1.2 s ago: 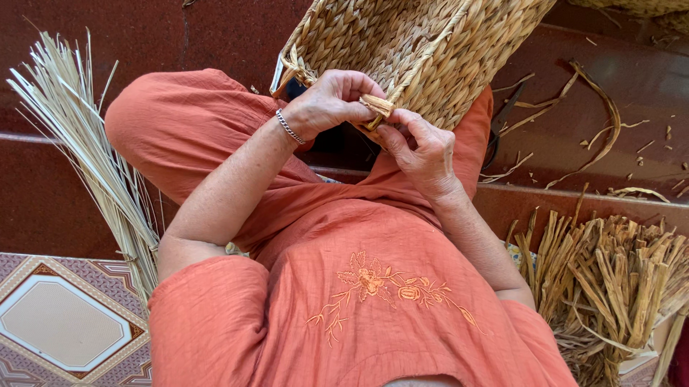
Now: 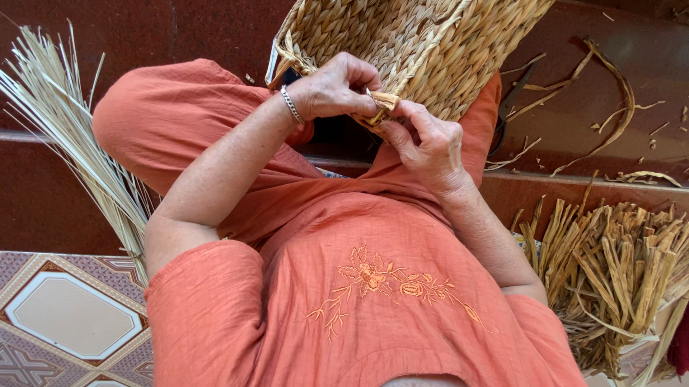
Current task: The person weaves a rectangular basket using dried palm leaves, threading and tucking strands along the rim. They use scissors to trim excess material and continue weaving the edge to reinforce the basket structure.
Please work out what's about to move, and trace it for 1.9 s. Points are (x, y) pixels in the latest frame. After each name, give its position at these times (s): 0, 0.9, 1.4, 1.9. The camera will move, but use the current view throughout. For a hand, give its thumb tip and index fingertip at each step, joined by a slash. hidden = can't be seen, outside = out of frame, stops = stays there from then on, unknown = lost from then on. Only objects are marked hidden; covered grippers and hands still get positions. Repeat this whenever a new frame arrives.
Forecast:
rectangular woven basket: (415, 52) (412, 59) (412, 61) (409, 73)
dried palm leaf strand: (383, 100) (393, 138) (394, 145) (381, 141)
left hand: (378, 110)/(378, 104) (374, 115)/(381, 108) (386, 118)/(377, 111) (381, 129)/(375, 115)
right hand: (383, 124)/(393, 104) (409, 151)/(411, 153) (406, 144)/(396, 156) (377, 160)/(390, 171)

